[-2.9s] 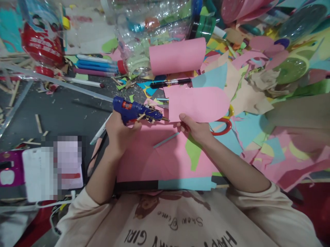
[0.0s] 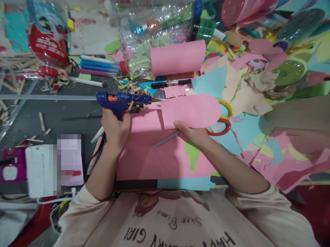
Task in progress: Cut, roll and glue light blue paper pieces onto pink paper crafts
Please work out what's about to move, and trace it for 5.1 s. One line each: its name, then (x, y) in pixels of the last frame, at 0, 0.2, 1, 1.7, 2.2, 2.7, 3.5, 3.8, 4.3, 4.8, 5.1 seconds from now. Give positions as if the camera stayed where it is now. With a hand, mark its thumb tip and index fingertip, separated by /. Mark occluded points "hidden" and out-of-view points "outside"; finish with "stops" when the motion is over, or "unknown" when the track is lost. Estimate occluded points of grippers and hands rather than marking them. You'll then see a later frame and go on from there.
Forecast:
blue hot glue gun: (120, 102) (121, 103) (129, 106) (101, 93) (88, 100) (88, 104) stops
arch-shaped pink paper piece: (191, 111) (191, 111) (195, 109) (198, 108) (217, 105) (213, 105) (201, 108) (199, 112) (198, 112) (194, 115) (192, 115)
rolled light blue paper stick: (162, 99) (162, 99) (162, 99) (162, 99) (162, 99) (162, 99) (159, 102) (155, 107) (159, 114) (162, 116) (162, 116)
left hand: (124, 113)/(116, 103) (125, 113)/(117, 104) (129, 116)/(124, 110) (116, 109)/(97, 95) (105, 106)/(89, 100) (164, 101)/(168, 104) (166, 114)/(158, 107) (160, 118)/(152, 103) (162, 111)/(158, 116) (162, 116)/(158, 114) (163, 116)/(159, 114)

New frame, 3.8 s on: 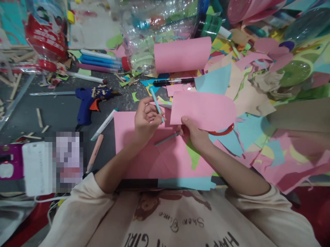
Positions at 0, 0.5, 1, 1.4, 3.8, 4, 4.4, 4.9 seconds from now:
arch-shaped pink paper piece: (203, 111) (201, 112) (197, 114) (195, 114) (188, 114) (182, 109) (164, 137) (169, 133)
rolled light blue paper stick: (157, 105) (161, 112) (164, 115) (164, 115) (160, 114) (154, 110) (161, 111) (166, 113)
left hand: (162, 116)/(154, 101) (164, 109)/(160, 115) (164, 114)/(160, 112) (165, 115)/(161, 112) (163, 112)/(156, 116) (158, 107)/(150, 112) (159, 109)/(158, 111) (168, 118)/(160, 109)
right hand: (181, 114)/(180, 134) (179, 117)/(179, 134) (175, 118)/(180, 135) (174, 120)/(179, 135) (183, 125)/(179, 129) (199, 120)/(187, 128) (195, 116)/(178, 125) (175, 122)/(180, 124)

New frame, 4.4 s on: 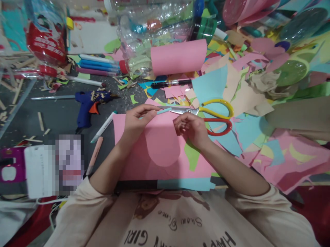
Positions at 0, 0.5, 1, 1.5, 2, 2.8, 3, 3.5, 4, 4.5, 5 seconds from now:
arch-shaped pink paper piece: (162, 139) (167, 135) (166, 138) (167, 139) (167, 139) (169, 139) (168, 140) (170, 141) (168, 137) stops
rolled light blue paper stick: (159, 113) (164, 115) (167, 120) (168, 121) (168, 121) (170, 120) (170, 121) (169, 124) (170, 119) stops
left hand: (157, 111)/(156, 112) (165, 120)/(158, 111) (171, 126)/(163, 118) (171, 124)/(165, 122) (171, 123)/(164, 122) (169, 124)/(165, 120) (169, 124)/(166, 120) (170, 127)/(168, 125) (169, 122)/(163, 120) (168, 122)/(162, 120) (167, 120)/(155, 118)
right hand: (191, 118)/(176, 126) (173, 123)/(178, 126) (174, 121)/(174, 123) (170, 123)/(171, 124) (170, 122)/(171, 123) (170, 124)/(169, 120) (171, 125)/(170, 121) (170, 124)/(168, 125) (172, 121)/(171, 120) stops

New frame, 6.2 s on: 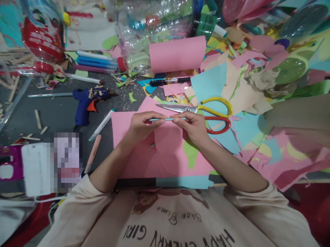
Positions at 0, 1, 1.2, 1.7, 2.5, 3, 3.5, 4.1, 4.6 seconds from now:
rolled light blue paper stick: (167, 119) (166, 120) (166, 120) (166, 116) (169, 117) (166, 123) (168, 121) (168, 117) (168, 113)
left hand: (169, 120)/(167, 120) (170, 123)/(167, 120) (171, 123)/(167, 120) (166, 120)/(165, 112) (168, 120)/(166, 118) (171, 124)/(168, 124) (164, 122)/(168, 121) (161, 117)/(162, 116) (157, 110)/(157, 111)
right hand: (170, 119)/(170, 120) (168, 120)/(168, 124) (169, 119)/(169, 124) (177, 114)/(169, 115) (173, 116)/(174, 120) (168, 122)/(167, 128) (171, 118)/(171, 123) (180, 111)/(172, 119) (174, 114)/(172, 113)

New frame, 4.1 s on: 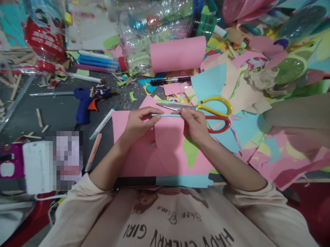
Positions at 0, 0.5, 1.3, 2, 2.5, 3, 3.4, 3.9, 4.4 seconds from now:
arch-shaped pink paper piece: (169, 134) (166, 131) (146, 136) (130, 139) (126, 139) stops
rolled light blue paper stick: (168, 115) (168, 111) (147, 116) (129, 120) (123, 121) stops
rolled light blue paper stick: hidden hidden (162, 141) (165, 137) (165, 127) (156, 120) (151, 116) (149, 115) (149, 115)
green paper strip: (191, 151) (191, 151) (191, 151) (191, 151) (191, 151) (191, 151) (191, 151) (191, 151) (185, 128)
left hand: (161, 116)/(163, 115) (158, 109)/(157, 110) unknown
right hand: (180, 110)/(172, 118) (175, 112)/(172, 112) (171, 135)/(167, 136) (179, 142)/(175, 138) (222, 90)/(224, 83) unknown

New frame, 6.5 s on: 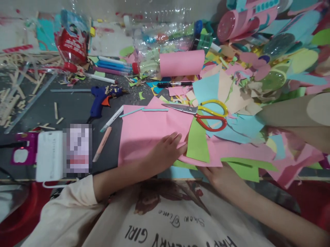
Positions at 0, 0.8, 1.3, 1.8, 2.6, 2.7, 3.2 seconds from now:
large green and orange paper sheets: (227, 167) hidden hidden (262, 65) (266, 67) stops
light blue paper piece: (207, 91) (207, 91) (207, 91) (207, 91) (210, 87) (206, 90) (192, 101)
left hand: (175, 149)/(186, 144) (178, 160)/(184, 146) (178, 173)/(181, 150) (173, 158)/(177, 150) (170, 158)/(177, 144) (169, 157)/(176, 143) (166, 131)/(169, 115)

